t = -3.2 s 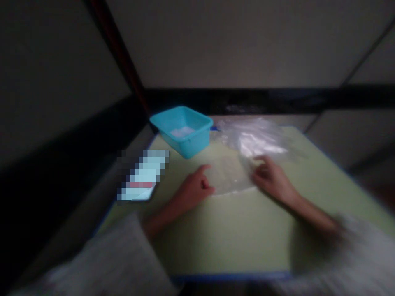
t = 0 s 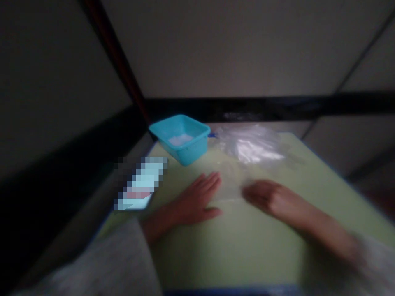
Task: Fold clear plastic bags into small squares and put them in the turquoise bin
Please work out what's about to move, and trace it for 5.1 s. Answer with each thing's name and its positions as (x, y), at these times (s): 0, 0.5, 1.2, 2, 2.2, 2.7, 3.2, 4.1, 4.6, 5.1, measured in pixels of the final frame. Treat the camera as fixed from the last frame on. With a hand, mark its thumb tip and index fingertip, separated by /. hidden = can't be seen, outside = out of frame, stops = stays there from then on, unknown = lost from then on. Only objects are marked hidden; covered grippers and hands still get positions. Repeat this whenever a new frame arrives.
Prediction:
clear plastic bag: (229, 183) (230, 182) (231, 182) (233, 180) (233, 180) (237, 179) (239, 190) (239, 195) (227, 197) (228, 197)
right hand: (254, 201)/(242, 199) (254, 199)/(247, 201) (257, 196)/(249, 195) (259, 200)/(248, 191) (258, 196)/(249, 193) (260, 181)/(257, 183) (264, 171)/(264, 176) (257, 174)/(261, 177) (264, 225)/(271, 226) (253, 204)/(239, 175)

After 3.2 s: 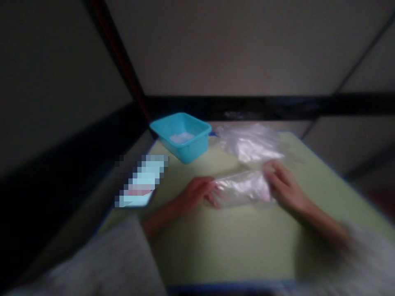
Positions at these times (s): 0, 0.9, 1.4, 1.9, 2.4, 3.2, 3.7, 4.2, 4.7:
clear plastic bag: (239, 188) (239, 193) (227, 195) (228, 195) (229, 199) stops
left hand: (218, 184)/(220, 195) (218, 208)/(216, 178) (200, 172)/(193, 160) (200, 176)/(200, 167) (202, 176)/(205, 173) (208, 179)/(207, 180) (212, 178)/(210, 179) (220, 184)/(220, 190) (209, 174)/(208, 183)
right hand: (264, 169)/(264, 175) (257, 172)/(261, 175) (263, 222)/(270, 223) (253, 202)/(239, 173) (246, 215)/(231, 181) (248, 214)/(239, 175) (246, 222)/(233, 184) (244, 192)/(237, 192) (245, 187)/(240, 190)

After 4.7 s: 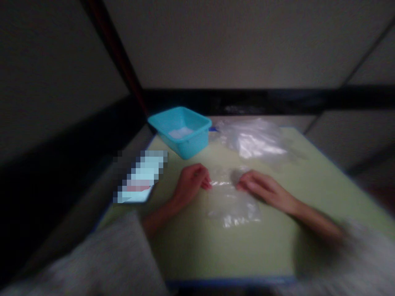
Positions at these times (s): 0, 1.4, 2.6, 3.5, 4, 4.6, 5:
clear plastic bag: (230, 197) (231, 197) (231, 197) (231, 182) (233, 180) stops
left hand: (209, 170)/(208, 179) (214, 177)/(213, 183) (215, 177)/(214, 184) (208, 174)/(209, 180) (210, 175)/(209, 175) (213, 189)/(212, 167) (213, 192)/(211, 170)
right hand: (246, 184)/(241, 186) (260, 218)/(266, 227) (257, 211)/(257, 217) (253, 181)/(259, 188) (252, 176)/(257, 179) stops

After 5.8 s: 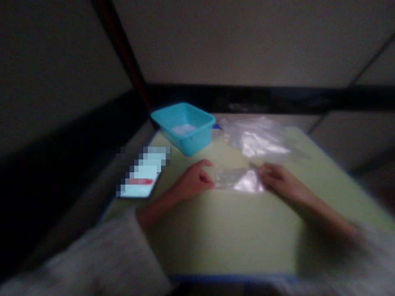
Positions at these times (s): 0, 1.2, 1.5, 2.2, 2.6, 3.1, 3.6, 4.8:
clear plastic bag: (238, 179) (239, 196) (238, 197) (240, 194) (240, 194) (239, 194) (237, 195) (240, 192)
left hand: (215, 187)/(214, 170) (227, 184)/(227, 184) (223, 182)/(223, 185) (214, 181)/(216, 184) (215, 181)/(216, 183) (214, 180)/(216, 183) (215, 172)/(216, 177) (241, 210)/(235, 181)
right hand: (257, 176)/(261, 180) (256, 193)/(259, 182) (256, 193)/(260, 181) (258, 189)/(261, 179) (257, 184)/(260, 180) (260, 183)/(260, 181) (243, 202)/(236, 177) (246, 195)/(244, 172)

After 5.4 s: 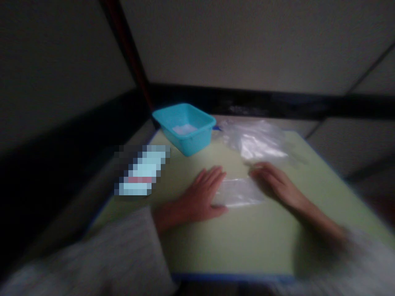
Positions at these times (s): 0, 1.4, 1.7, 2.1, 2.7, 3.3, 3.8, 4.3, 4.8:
left hand: (223, 210)/(226, 176) (238, 270)/(259, 224) (239, 275)/(254, 236) (238, 271)/(255, 227) (238, 273)/(257, 226) (238, 275)/(259, 226) (239, 274)/(257, 225) (237, 240)/(250, 202) (228, 210)/(229, 179)
right hand: (263, 172)/(254, 169) (252, 192)/(244, 193) (242, 245)/(217, 206) (231, 209)/(216, 187) (228, 198)/(216, 178) (231, 176)/(223, 162) (229, 194)/(217, 176) (251, 172)/(236, 163) (256, 196)/(243, 175)

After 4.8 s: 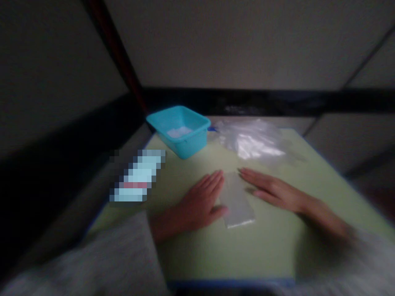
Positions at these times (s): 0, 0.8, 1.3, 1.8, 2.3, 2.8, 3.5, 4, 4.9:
left hand: (227, 212)/(227, 181) (229, 223)/(226, 181) (228, 224)/(227, 182) (229, 224)/(227, 182) (228, 231)/(227, 181) (223, 219)/(228, 217) (223, 218)/(226, 218) (228, 233)/(229, 210) (224, 194)/(221, 204)
right hand: (255, 196)/(241, 175) (255, 199)/(241, 180) (255, 200)/(240, 181) (247, 219)/(233, 183) (254, 231)/(234, 198) (253, 227)/(262, 231) (255, 226)/(261, 235) (253, 221)/(248, 224) (244, 193)/(248, 184)

